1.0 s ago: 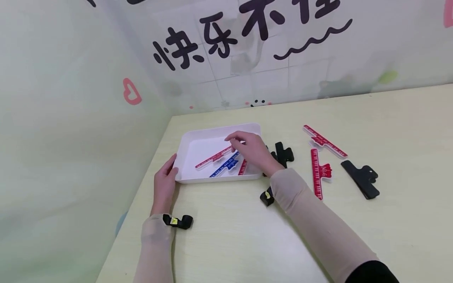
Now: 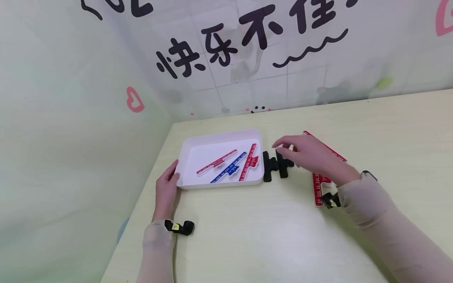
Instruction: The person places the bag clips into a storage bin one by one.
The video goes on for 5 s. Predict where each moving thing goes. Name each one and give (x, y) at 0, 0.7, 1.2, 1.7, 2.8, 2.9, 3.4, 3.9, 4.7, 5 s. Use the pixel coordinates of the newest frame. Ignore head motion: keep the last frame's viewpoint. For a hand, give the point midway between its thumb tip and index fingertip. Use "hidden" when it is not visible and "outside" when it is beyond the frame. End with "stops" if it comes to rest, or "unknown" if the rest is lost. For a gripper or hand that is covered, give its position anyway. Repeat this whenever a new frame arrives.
red ruler-style bag clip: (319, 182) (319, 182) (318, 181) (309, 182) (294, 165) (288, 162) (250, 149) (225, 147) (206, 147) (208, 148)
right hand: (269, 151) (315, 167) (314, 172) (304, 174) (289, 158) (285, 156) (253, 148) (227, 144) (205, 147) (206, 148)

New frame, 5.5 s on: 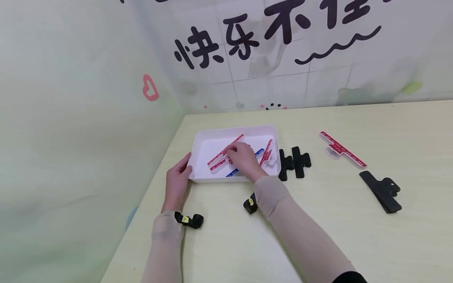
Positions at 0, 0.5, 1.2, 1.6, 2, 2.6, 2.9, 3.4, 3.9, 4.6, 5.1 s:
red ruler-style bag clip: (225, 151) (224, 151) (223, 153) (222, 157) (220, 155) (216, 153) stops
right hand: (219, 151) (218, 152) (216, 152) (216, 153) (216, 153) (216, 155) (216, 155) (213, 151) (230, 133) (283, 126) (308, 129)

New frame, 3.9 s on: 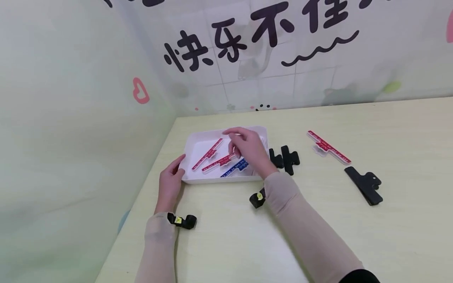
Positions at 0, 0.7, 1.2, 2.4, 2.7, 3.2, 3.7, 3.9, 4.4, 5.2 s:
red ruler-style bag clip: (328, 147) (328, 147) hidden (322, 141) (319, 140) (318, 141) (316, 140) (315, 140) (314, 142) (318, 138)
right hand: (221, 133) (271, 126) (296, 128) (309, 142) (306, 142) (305, 143) (305, 142) (305, 142) (312, 138) (316, 134)

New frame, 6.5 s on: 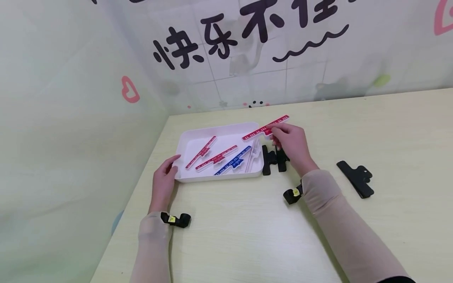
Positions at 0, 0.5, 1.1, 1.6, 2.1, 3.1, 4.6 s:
red ruler-style bag clip: (266, 128) (249, 128) (234, 129) (231, 133) (228, 138) stops
right hand: (264, 126) (245, 127) (228, 130) (224, 135) (221, 141) stops

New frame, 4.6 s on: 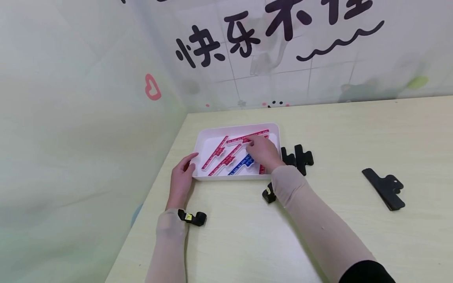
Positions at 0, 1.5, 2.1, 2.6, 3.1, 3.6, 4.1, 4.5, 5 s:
large black bag clip: (385, 188) (385, 188) (385, 188) (385, 188) (385, 188) (385, 188) (387, 188) (380, 190) (371, 189)
right hand: (241, 142) (237, 143) (273, 143) (326, 151) (378, 161) (394, 177) (386, 178) (377, 180) (366, 180)

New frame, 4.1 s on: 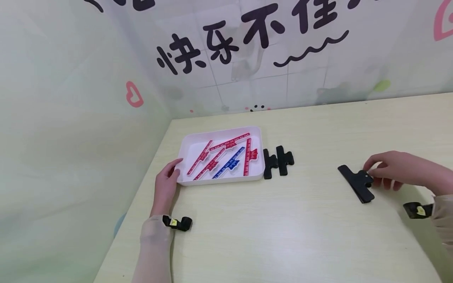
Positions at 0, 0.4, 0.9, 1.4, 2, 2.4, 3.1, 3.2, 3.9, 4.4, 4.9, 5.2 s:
large black bag clip: (357, 182) (352, 184) (344, 184) (338, 181) (318, 169) (305, 164) (292, 154) (291, 152) (289, 149) (282, 144) (268, 144) (261, 144)
right hand: (358, 173) (349, 175) (340, 176) (332, 170) (314, 161) (301, 156) (289, 147) (289, 146) (289, 142) (282, 137) (270, 138) (262, 139)

